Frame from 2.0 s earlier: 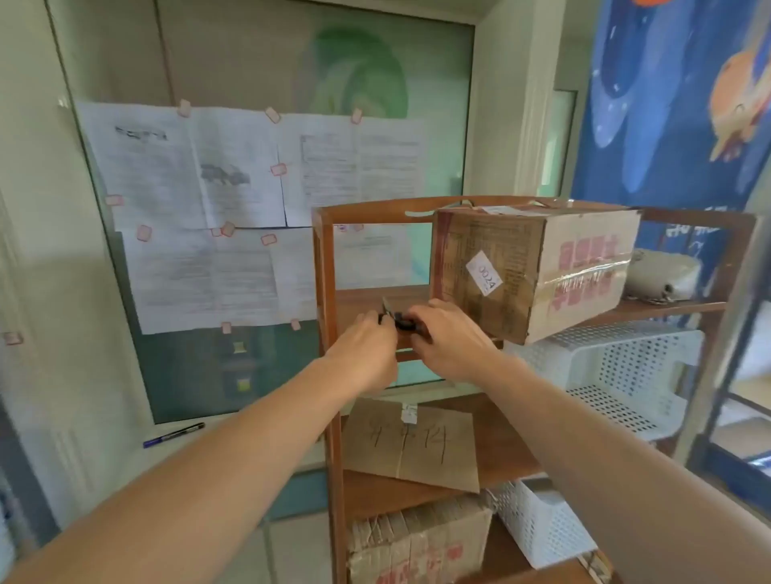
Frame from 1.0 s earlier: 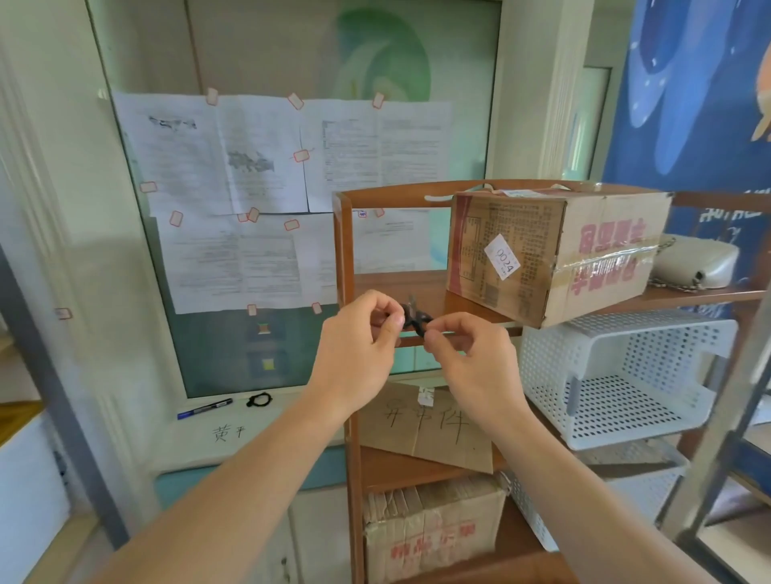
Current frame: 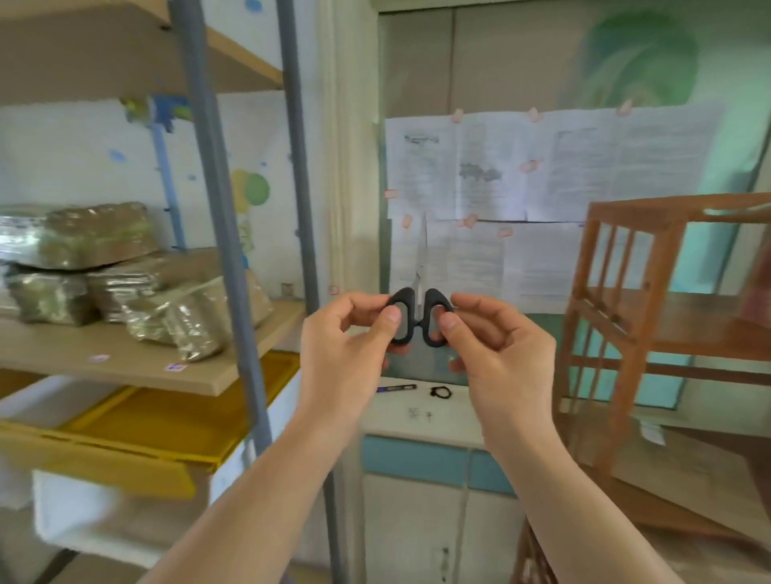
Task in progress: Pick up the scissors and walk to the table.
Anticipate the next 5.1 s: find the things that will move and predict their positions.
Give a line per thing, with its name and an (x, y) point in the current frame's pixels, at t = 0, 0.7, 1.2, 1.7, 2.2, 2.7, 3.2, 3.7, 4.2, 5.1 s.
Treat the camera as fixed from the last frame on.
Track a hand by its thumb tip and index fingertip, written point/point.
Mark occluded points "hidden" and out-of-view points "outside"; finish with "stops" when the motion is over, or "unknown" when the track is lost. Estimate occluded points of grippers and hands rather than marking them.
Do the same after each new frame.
black-handled scissors: (419, 299) (120, 305) outside outside outside outside outside outside outside outside
left hand: (392, 309)/(395, 304) (82, 337)/(79, 329) outside outside outside outside outside outside outside outside
right hand: (446, 315)/(453, 303) (139, 326)/(140, 316) outside outside outside outside outside outside outside outside

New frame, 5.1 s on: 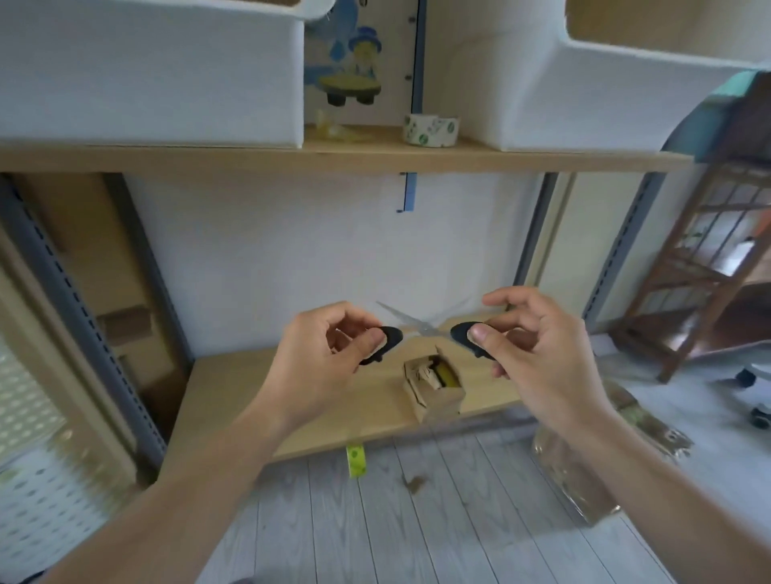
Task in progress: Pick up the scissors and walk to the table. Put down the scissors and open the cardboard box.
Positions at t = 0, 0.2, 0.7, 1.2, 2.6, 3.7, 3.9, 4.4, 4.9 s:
black-handled scissors: (428, 332) (422, 315) (403, 322) (383, 349) (347, 386) stops
small cardboard box: (434, 387) (434, 387) (434, 387) (425, 388) (433, 385) (322, 370) (307, 369) (296, 390) (303, 384)
left hand: (378, 331)/(382, 330) (381, 321)/(380, 324) (403, 335)/(410, 336) (385, 354)/(385, 358) (423, 361)/(403, 370) (315, 380)/(305, 363) (300, 378)/(291, 361) (296, 382)/(278, 375) (299, 373)/(301, 362)
right hand: (475, 325)/(483, 305) (462, 312)/(469, 308) (414, 320)/(420, 318) (419, 339)/(421, 335) (452, 371)/(457, 356) (347, 363)/(342, 363) (333, 367)/(327, 367) (325, 407)/(330, 397) (364, 441)/(373, 438)

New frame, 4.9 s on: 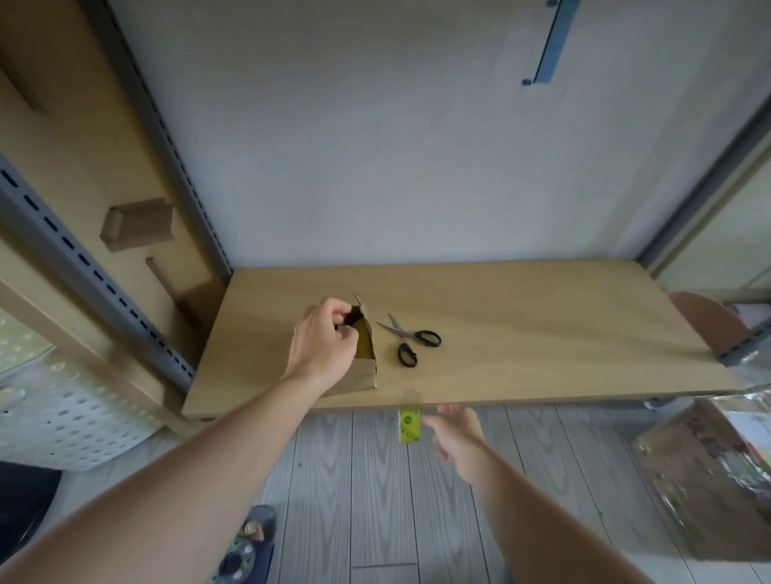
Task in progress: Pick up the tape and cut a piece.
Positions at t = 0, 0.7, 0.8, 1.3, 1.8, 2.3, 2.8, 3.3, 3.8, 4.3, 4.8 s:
yellow-green tape roll: (410, 425) (407, 449) (411, 451) (422, 416) (417, 345) (394, 315) (381, 325) (386, 330) (389, 313) (365, 287) (367, 285)
left hand: (347, 325)/(351, 308) (383, 397)/(389, 401) (383, 398)/(390, 402) (375, 373)/(387, 377) (413, 256)/(422, 261) (382, 223)/(396, 223) (374, 208)/(386, 211) (377, 229)/(393, 197) (387, 245)/(390, 184) (354, 261)/(368, 190) (373, 268)/(371, 181)
right hand: (423, 416)/(435, 411) (407, 420)/(401, 417) (408, 415)/(403, 417) (416, 369)/(405, 378) (402, 280)/(379, 300) (356, 275)/(379, 251) (360, 279)/(391, 242) (362, 273)/(373, 273) (368, 272)/(382, 267) (423, 326)/(420, 328) (436, 349)/(431, 343)

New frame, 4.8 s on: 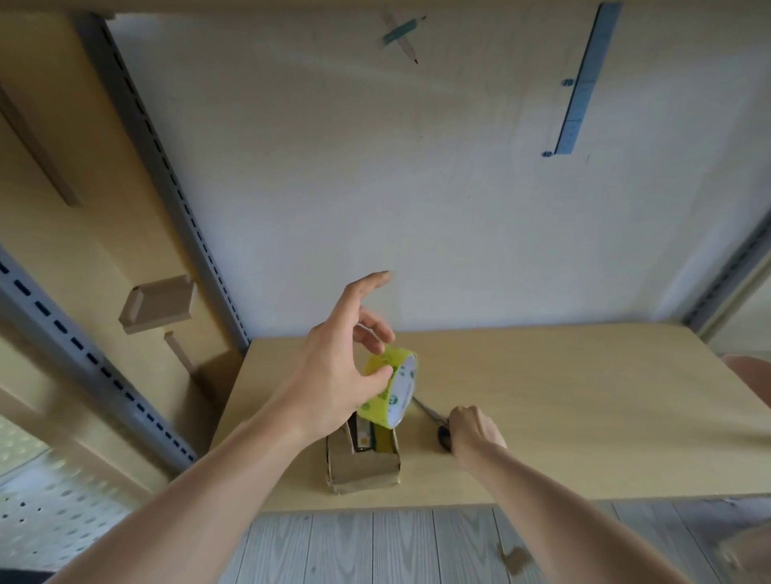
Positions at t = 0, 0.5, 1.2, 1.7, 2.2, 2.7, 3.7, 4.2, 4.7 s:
black-handled scissors: (438, 420) (490, 353) (520, 410) (524, 406) (513, 410) (505, 409) (510, 408) (527, 430) (484, 450)
yellow-green tape roll: (388, 388) (389, 388) (440, 426) (446, 438) (419, 427) (434, 433) (419, 447) (414, 438) (431, 438)
piece of clear tape: hidden hidden hidden hidden hidden hidden (429, 315) (419, 297) (435, 318)
left hand: (394, 365)/(391, 276) (396, 353)/(396, 261) (440, 397)/(442, 274) (442, 403)/(454, 277) (427, 389)/(437, 276) (437, 399)/(447, 279) (429, 393)/(441, 273) (422, 388)/(423, 266) (430, 393)/(438, 292)
right hand: (465, 435)/(460, 427) (509, 373)/(506, 370) (527, 445)/(539, 411) (540, 439)/(549, 412) (537, 437)/(542, 415) (527, 433)/(533, 416) (523, 438)/(544, 440) (533, 446)/(565, 466) (508, 456)/(509, 448)

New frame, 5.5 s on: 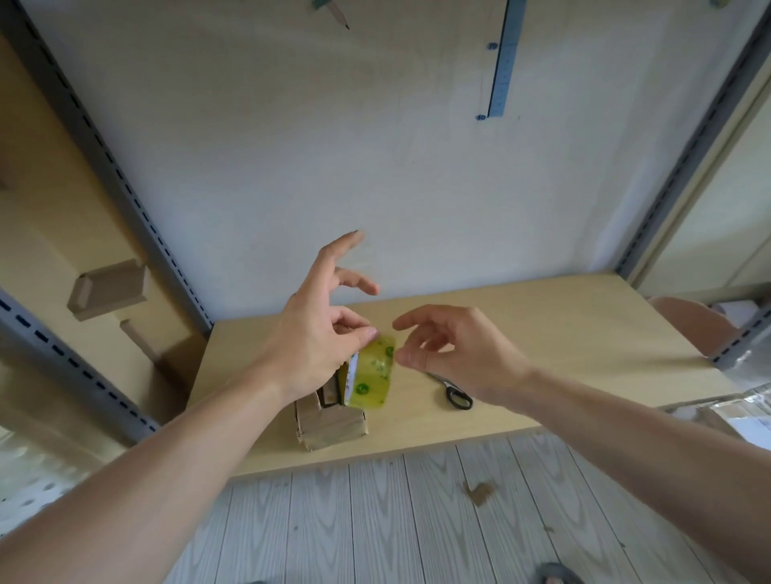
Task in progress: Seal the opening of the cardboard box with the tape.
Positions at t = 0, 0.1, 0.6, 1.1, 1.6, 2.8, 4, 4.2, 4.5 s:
yellow-green tape roll: (370, 372) (384, 372) (402, 382) (406, 400) (416, 410) (430, 483) stops
piece of clear tape: (363, 259) (363, 250) (363, 229) (382, 254) (380, 281) (337, 319) (384, 329) stops
left hand: (375, 326)/(359, 229) (382, 326)/(357, 225) (368, 333)/(364, 199) (396, 340)/(377, 220) (412, 355)/(379, 247) (316, 376)/(338, 293) (369, 381)/(393, 309) (372, 381)/(395, 309) (367, 388)/(392, 314)
right hand: (395, 356)/(393, 335) (390, 356)/(393, 334) (421, 336)/(423, 342) (415, 337)/(418, 345) (431, 328)/(435, 338) (420, 472)/(420, 471) (414, 436)/(422, 435) (414, 436)/(433, 411) (423, 425)/(437, 414)

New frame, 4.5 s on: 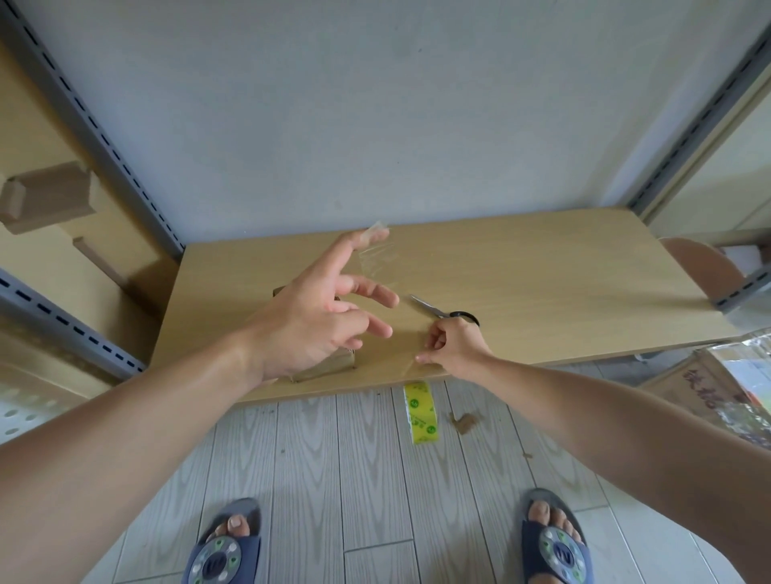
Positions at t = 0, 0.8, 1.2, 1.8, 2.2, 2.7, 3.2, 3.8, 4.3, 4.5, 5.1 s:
small cardboard box: (324, 361) (324, 361) (324, 361) (324, 361) (324, 361) (324, 361) (324, 361) (340, 313) (347, 318) stops
piece of clear tape: (378, 255) (288, 198) (200, 164) (343, 154) (360, 181) (368, 220) (359, 262) (389, 283) (393, 292) (387, 290) (362, 279)
left hand: (358, 320)/(390, 234) (288, 279)/(305, 144) (204, 256)/(193, 101) (341, 132)/(339, 113) (333, 147)/(333, 148) (241, 198)/(245, 212) (285, 347)/(254, 324) (338, 323)/(305, 326) (351, 319)/(333, 287) (349, 308)/(329, 298) (338, 296)/(343, 295)
right hand: (415, 360)/(430, 349) (317, 222)/(327, 231) (240, 185)/(243, 205) (367, 173)/(368, 192) (382, 186)/(380, 195) (377, 226)/(379, 242) (367, 251)/(380, 258) (396, 267)/(409, 275) (398, 274)/(412, 281) (394, 273)/(407, 280) (367, 270)/(384, 272)

